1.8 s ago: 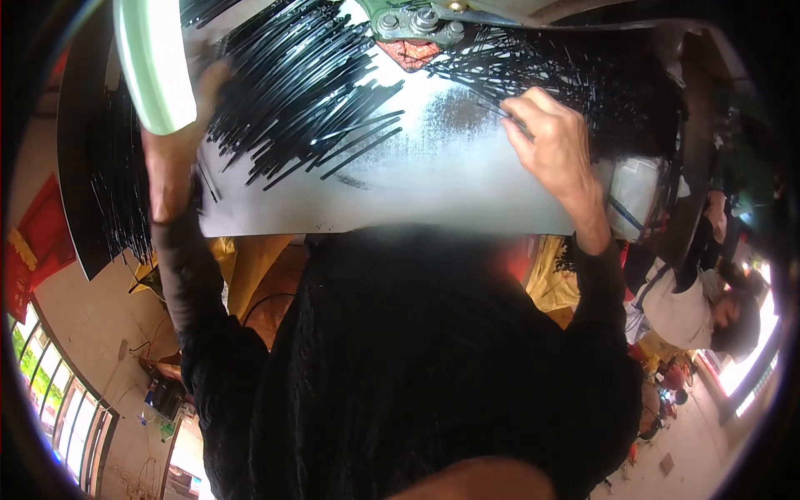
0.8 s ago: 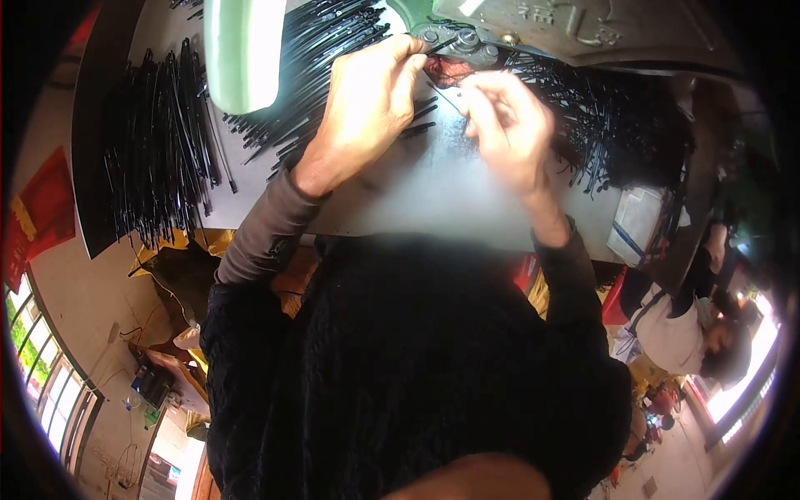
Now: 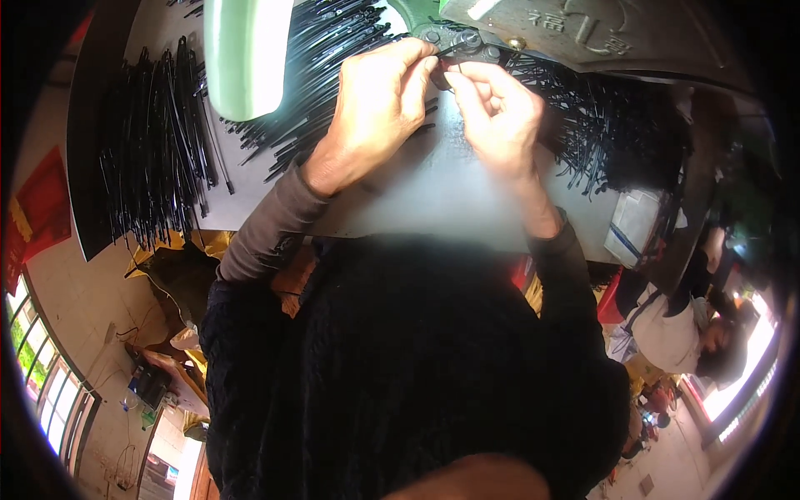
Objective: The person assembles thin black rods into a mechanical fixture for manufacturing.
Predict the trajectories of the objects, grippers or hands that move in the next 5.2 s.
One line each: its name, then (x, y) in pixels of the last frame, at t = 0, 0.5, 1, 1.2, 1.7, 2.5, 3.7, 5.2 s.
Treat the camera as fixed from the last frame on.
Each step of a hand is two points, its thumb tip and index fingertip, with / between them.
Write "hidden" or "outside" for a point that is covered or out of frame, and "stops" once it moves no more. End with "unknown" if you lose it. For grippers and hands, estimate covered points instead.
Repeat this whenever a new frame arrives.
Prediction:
thin black wire link: (449, 70) (474, 54) (481, 50) (479, 77) (471, 142) (458, 81) (478, 65) hidden
short black channel rod: (442, 52) (457, 60) (471, 67) (477, 71) (461, 133) (476, 94) (499, 80) hidden
long black channel rod: hidden hidden hidden hidden (324, 31) (434, 45) hidden (425, 33)
left hand: (432, 62)/(432, 54) (436, 56)/(453, 45) (433, 65)/(456, 41) (447, 76)/(465, 53) (338, 36)/(333, 25) (437, 54)/(438, 40) (423, 67)/(456, 27) (405, 17)/(427, 24)
right hand: (450, 76)/(452, 71) (465, 65)/(462, 64) (483, 55)/(470, 59) (476, 48)/(457, 61) (478, 140)/(487, 136) (451, 94)/(452, 87) (469, 84)/(467, 83) (554, 58)/(517, 42)

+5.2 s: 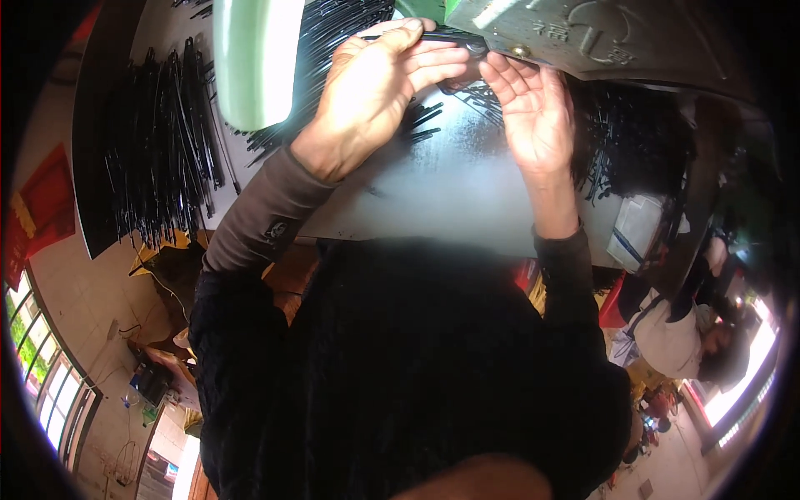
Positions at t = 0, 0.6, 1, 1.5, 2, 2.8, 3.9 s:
long black channel rod: (431, 37) (440, 38) (434, 40) (464, 127) (427, 125) (409, 154) (435, 124)
thin black hooked wire: hidden hidden hidden (594, 154) (469, 75) (470, 66) (474, 88)
left hand: (412, 22)/(434, 29) (415, 25)/(439, 33) (396, 26)/(408, 35) (431, 90)/(438, 91) (448, 72)/(457, 76) (464, 75)/(462, 48) (469, 66)/(468, 47)
right hand: (559, 63)/(523, 48) (557, 65)/(522, 49) (548, 77)/(516, 69) (598, 135)/(601, 129) (474, 77)/(471, 73) (476, 69)/(468, 70) (463, 95)/(448, 123)

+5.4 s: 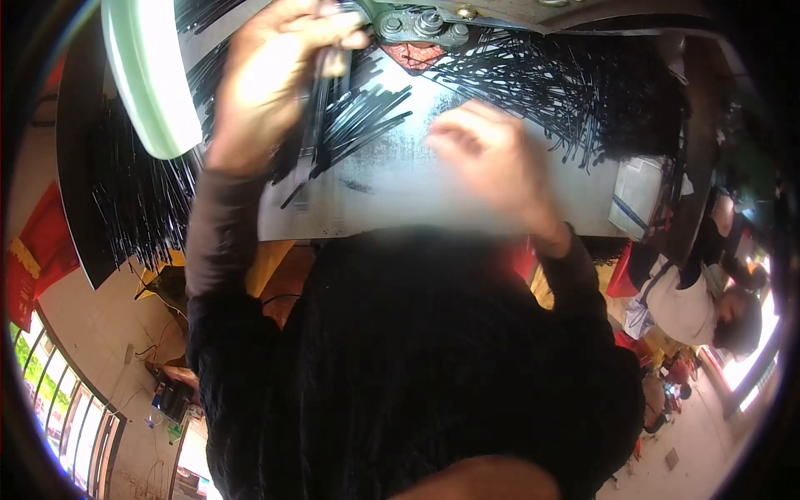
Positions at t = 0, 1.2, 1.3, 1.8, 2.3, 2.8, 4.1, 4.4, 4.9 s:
thin black wire link: hidden (441, 87) (445, 89) (474, 105) (468, 102) (431, 60) hidden hidden (460, 105)
short black channel rod: hidden hidden hidden (387, 159) (394, 162) (409, 38) (453, 70) (462, 93) (488, 108)
long black channel rod: hidden hidden hidden hidden hidden hidden hidden (306, 59) (397, 40)
left hand: (338, 21)/(348, 14) (367, 150)/(367, 135) (370, 150)/(373, 136) (373, 178)/(384, 164) (369, 159)/(378, 148) (403, 49)/(398, 36) (423, 67)/(424, 33) (326, 64)/(318, 55) (395, 54)/(395, 35)
right hand: (430, 138)/(437, 129) (462, 96)/(469, 97) (465, 97)/(473, 99) (475, 116)/(478, 112) (464, 111)/(461, 101) (430, 77)/(428, 68) (445, 29)/(422, 44) (458, 91)/(449, 84) (463, 119)/(468, 117)

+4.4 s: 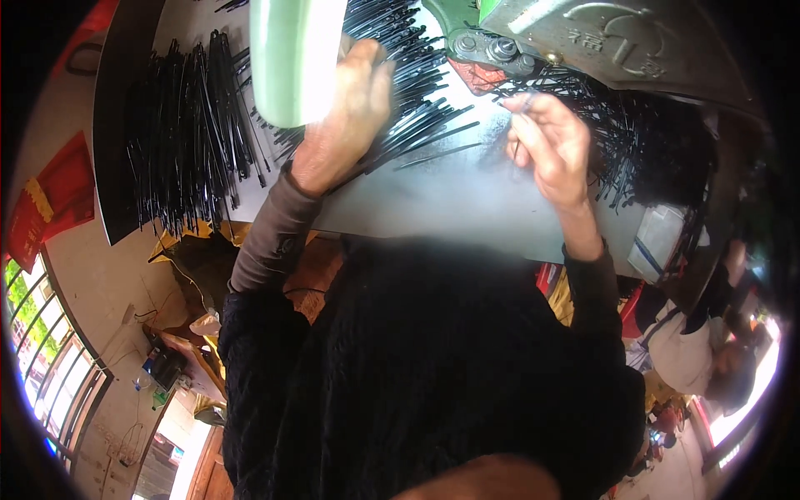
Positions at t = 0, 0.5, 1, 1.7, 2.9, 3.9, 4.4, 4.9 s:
thin black wire link: hidden (513, 129) (497, 83) (512, 71) hidden hidden hidden hidden
short black channel rod: (519, 119) (538, 136) (518, 102) (531, 96) hidden hidden hidden hidden
long black channel rod: (375, 56) (466, 56) (470, 51) hidden (431, 88) (460, 36) (460, 40) (504, 140)
left hand: (394, 65)/(387, 54) (462, 69)/(465, 51) (463, 60)/(467, 43) (473, 66)/(486, 43) (402, 101)/(407, 118) (433, 22)/(456, 27) (415, 23)/(427, 33) (455, 91)/(466, 96)
right hand: (515, 116)/(508, 108) (513, 143)/(518, 141) (491, 98)/(490, 93) (504, 88)/(501, 83) (503, 61)/(469, 58) (591, 67)/(554, 51) (577, 66)/(548, 58) (634, 161)/(640, 155)

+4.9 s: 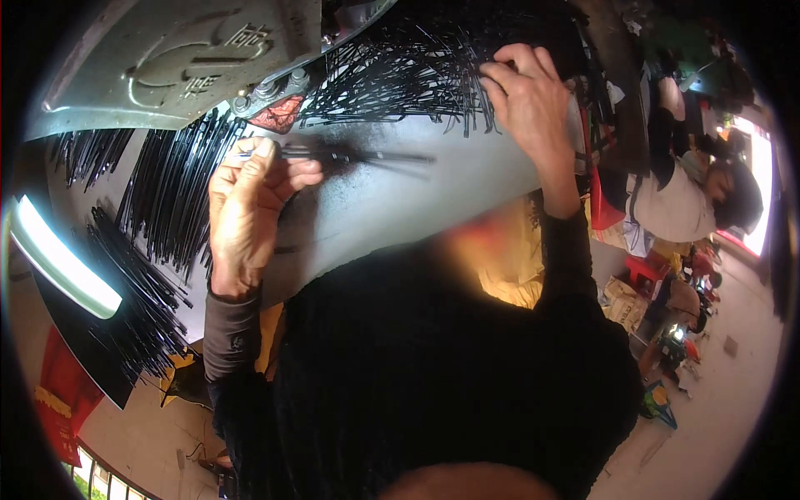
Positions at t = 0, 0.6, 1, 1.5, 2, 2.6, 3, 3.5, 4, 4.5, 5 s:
long black channel rod: (328, 155) (277, 186) (277, 192) (284, 202) (282, 190) (291, 169) (287, 167) (289, 167) (287, 176) (280, 179) hidden
thin black hooked wire: (488, 97) (273, 127) (287, 92) (284, 96) (287, 86) (291, 105) (293, 95) (294, 93) (291, 98) (319, 140) hidden
thin black wire link: hidden hidden hidden hidden hidden hidden hidden hidden hidden (361, 119) (337, 124)
left hand: (258, 149)/(271, 145) (241, 135)/(254, 126) (274, 112)/(270, 102) (276, 108)/(267, 84) (282, 100)/(276, 78) (282, 99)/(266, 85) (289, 84)/(267, 79) (288, 84)/(249, 104) (281, 77)/(262, 87) (270, 86)/(276, 83) (159, 234)/(137, 216)
right hand: (483, 75)/(486, 65) (287, 119)/(285, 114) (290, 96)/(290, 100) (288, 91)/(284, 95) (292, 82)/(287, 90) (293, 127)/(307, 165) (289, 112)/(312, 149) (291, 111)/(312, 147) (288, 113)/(309, 151) (390, 121)/(388, 113) (361, 123)/(368, 121)

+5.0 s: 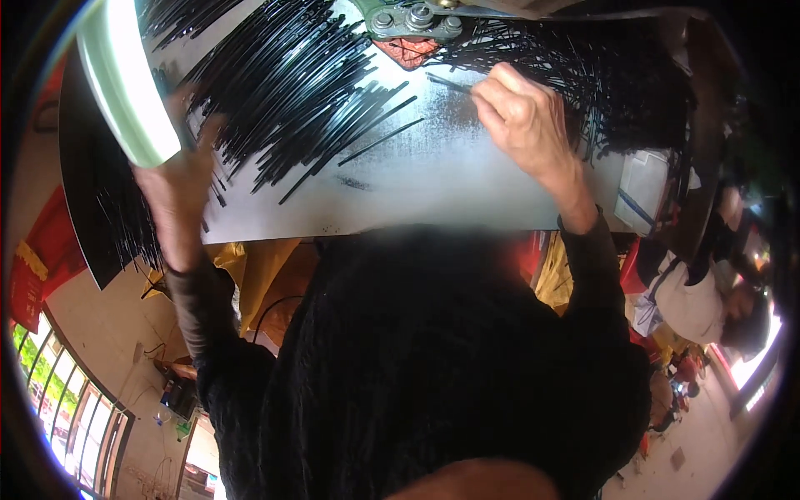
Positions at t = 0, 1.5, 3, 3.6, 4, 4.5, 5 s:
thin black wire link: (455, 85) (422, 54) (437, 24) hidden hidden hidden (430, 85)
short black channel rod: (381, 141) (403, 32) hidden (425, 70) (423, 103) (469, 157) (465, 88)
long black channel rod: hidden hidden hidden hidden hidden (295, 40) (350, 31)
left hand: (213, 121)/(197, 93) (392, 46)/(392, 36) (400, 29)/(404, 17) (367, 27)/(358, 16) (297, 41)/(286, 32) (307, 33)/(298, 29) (338, 27)/(338, 18)
right hand: (479, 95)/(488, 96) (420, 68)/(420, 60) (434, 41)/(430, 37) (419, 33)/(404, 51) (417, 103)/(405, 87) (481, 156)/(478, 149) (440, 111)/(447, 108)

